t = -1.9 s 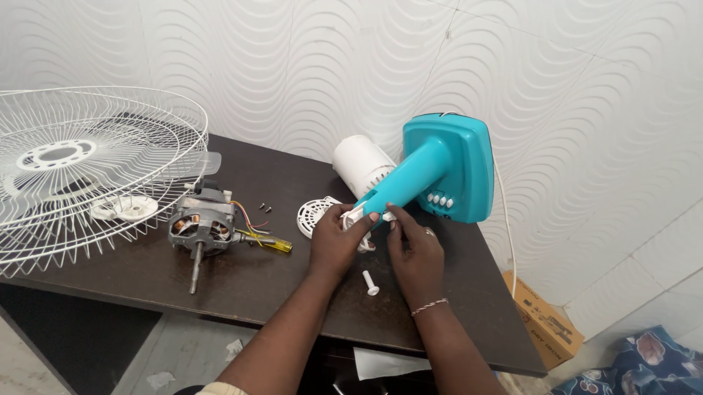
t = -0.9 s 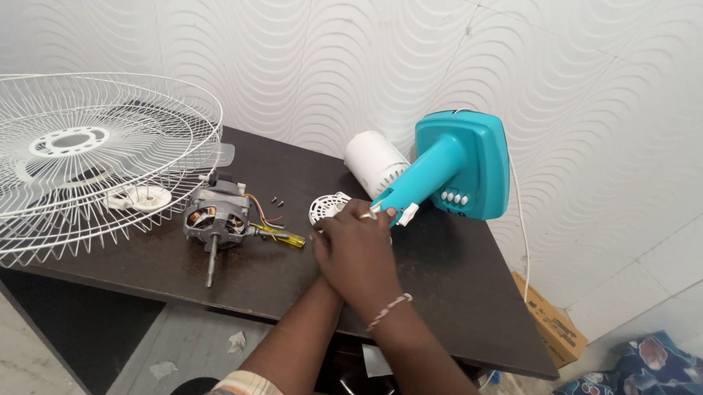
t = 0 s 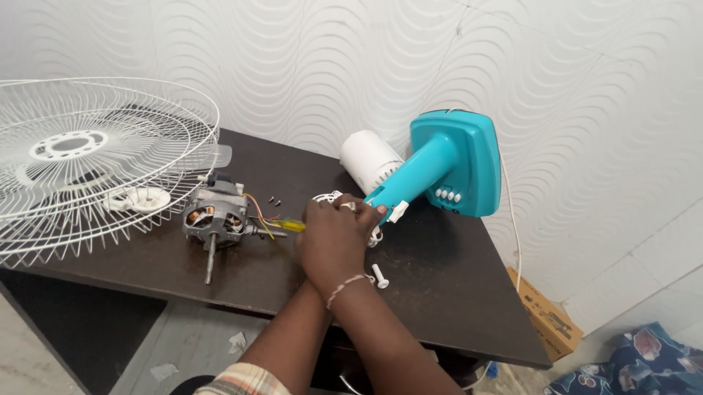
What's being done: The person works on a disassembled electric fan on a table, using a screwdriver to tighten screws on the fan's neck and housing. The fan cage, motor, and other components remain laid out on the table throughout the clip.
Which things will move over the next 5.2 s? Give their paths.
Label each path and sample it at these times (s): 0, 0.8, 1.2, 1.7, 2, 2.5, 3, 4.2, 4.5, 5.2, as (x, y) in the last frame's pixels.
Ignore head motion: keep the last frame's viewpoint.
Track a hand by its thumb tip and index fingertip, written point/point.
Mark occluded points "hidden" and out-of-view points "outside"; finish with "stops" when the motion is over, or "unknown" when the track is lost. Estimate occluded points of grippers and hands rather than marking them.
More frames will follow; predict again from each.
yellow-handled screwdriver: (288, 225) (410, 210) (410, 213) (410, 205) (409, 205) (393, 214) (399, 207) (401, 218) (398, 217) (393, 219)
left hand: (380, 216)/(367, 207) (374, 206)/(361, 203) (373, 204)/(361, 204) (369, 201)/(357, 201) (368, 202)/(358, 201) (367, 200)/(357, 198) (366, 200)/(356, 198) (358, 201)/(350, 197) stops
right hand: (309, 236)/(312, 223) (426, 217)/(442, 214) (424, 214)/(438, 214) (423, 209)/(439, 194) (413, 207)/(427, 191) (396, 200)/(404, 223) (386, 207)/(402, 191) (406, 224)/(423, 209) (400, 229)/(416, 209) (401, 230)/(410, 210)

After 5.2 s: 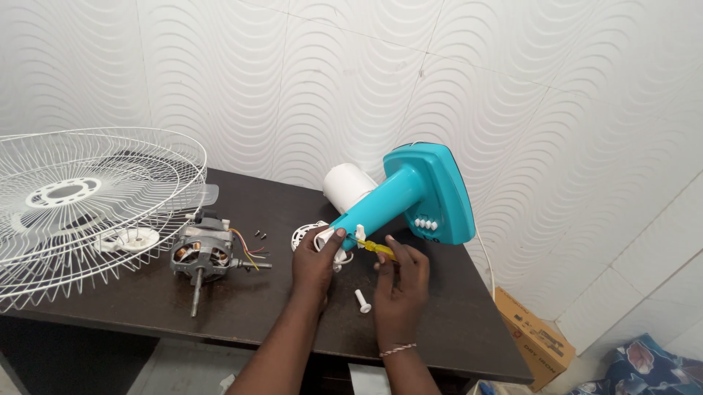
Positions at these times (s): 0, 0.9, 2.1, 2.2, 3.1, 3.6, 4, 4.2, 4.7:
yellow-handled screwdriver: (373, 247) (375, 247) (374, 255) stops
right hand: (382, 257)/(388, 238) (381, 258)/(390, 238) (394, 256)/(387, 257) (393, 259)/(387, 255) (371, 261)/(373, 252) (371, 258)/(380, 248) (372, 262)/(376, 250) (368, 258)/(379, 243) (367, 261)/(372, 248)

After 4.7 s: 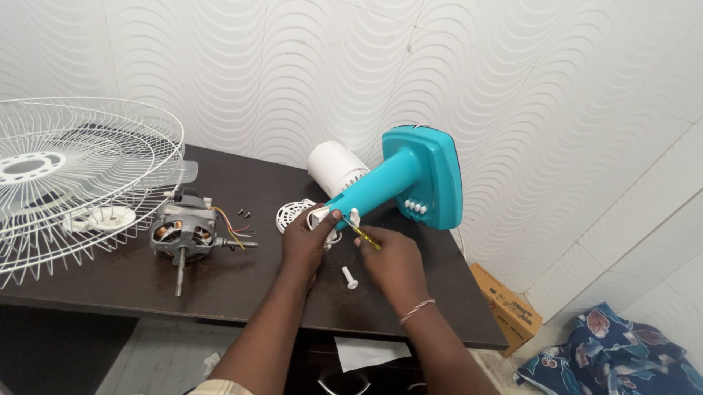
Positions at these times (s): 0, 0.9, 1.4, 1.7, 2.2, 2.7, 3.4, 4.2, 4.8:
yellow-handled screwdriver: (366, 237) (375, 234) (372, 221) (367, 227) (364, 235) (365, 233) (369, 237) (355, 233) (359, 234)
right hand: (356, 238)/(361, 225) (367, 231)/(378, 225) (370, 223)/(382, 212) (368, 234)/(377, 219) (378, 229)/(369, 229) (358, 235)/(366, 231) (360, 228)/(364, 229) (366, 236)/(357, 253) (368, 230)/(352, 243)

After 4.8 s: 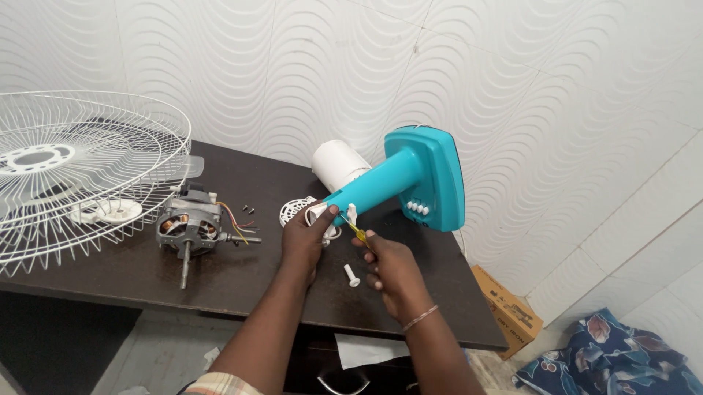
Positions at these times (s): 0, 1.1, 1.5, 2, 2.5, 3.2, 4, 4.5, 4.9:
white plastic bolt: (351, 275) (351, 275) (351, 275) (351, 275) (351, 275) (351, 275) (351, 275) (351, 275) (335, 275)
right hand: (369, 231)/(353, 243) (368, 234)/(372, 229) (364, 240)/(377, 229) (365, 239)/(373, 223) (357, 243)/(378, 224) (356, 245)/(362, 227) (354, 240)/(354, 232) (373, 244)/(358, 246) (360, 250)/(360, 233)

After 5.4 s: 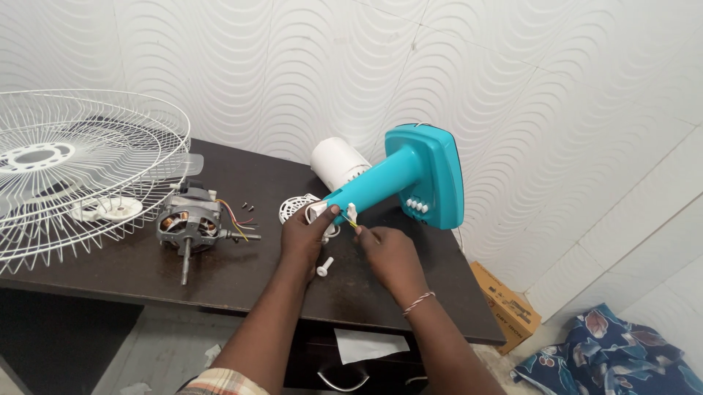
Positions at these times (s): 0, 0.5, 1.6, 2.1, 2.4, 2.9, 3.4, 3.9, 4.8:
teal fan stand with base: (401, 171) (400, 172) (410, 181) (423, 188) (441, 192) (448, 199) (442, 202) (445, 207) (450, 213)
yellow-handled screwdriver: (356, 227) (356, 226) (362, 234) (360, 250) (368, 250) (367, 252) stops
left hand: (336, 209)/(332, 207) (334, 207)/(333, 206) (339, 212)/(330, 202) (350, 218)/(340, 201) (373, 226)/(360, 198) (370, 234)/(367, 197) (366, 236)/(366, 195) (372, 206)/(358, 196) (372, 206)/(364, 198)
right hand: (357, 228)/(360, 242) (358, 235)/(358, 219) (370, 230)/(357, 244) (350, 256)/(357, 250) (356, 256)/(354, 246) (359, 257)/(353, 255) (355, 255)/(351, 259) (355, 257)/(347, 259) (354, 254)/(349, 264)

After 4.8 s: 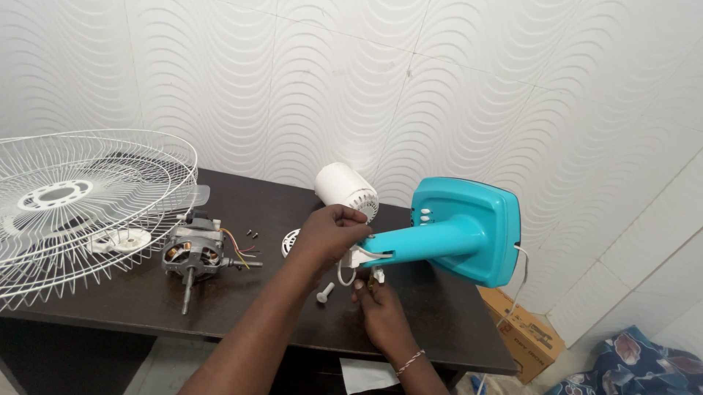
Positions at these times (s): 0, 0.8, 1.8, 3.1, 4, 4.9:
teal fan stand with base: (450, 236) (453, 237) (458, 246) (390, 198) (386, 196) (383, 195)
yellow-handled screwdriver: (372, 282) (373, 282) hidden (378, 272) (366, 257) (362, 259)
left hand: (371, 232)/(364, 224) (376, 229)/(374, 219) (390, 273)/(388, 233) (337, 242)/(324, 239) (323, 233)/(319, 241) (320, 232)/(318, 242)
right hand: (358, 280)/(354, 291) (359, 279)/(355, 283) (363, 280)/(358, 286) (367, 268)/(375, 261) (362, 259)/(377, 244) (359, 263)/(369, 247)

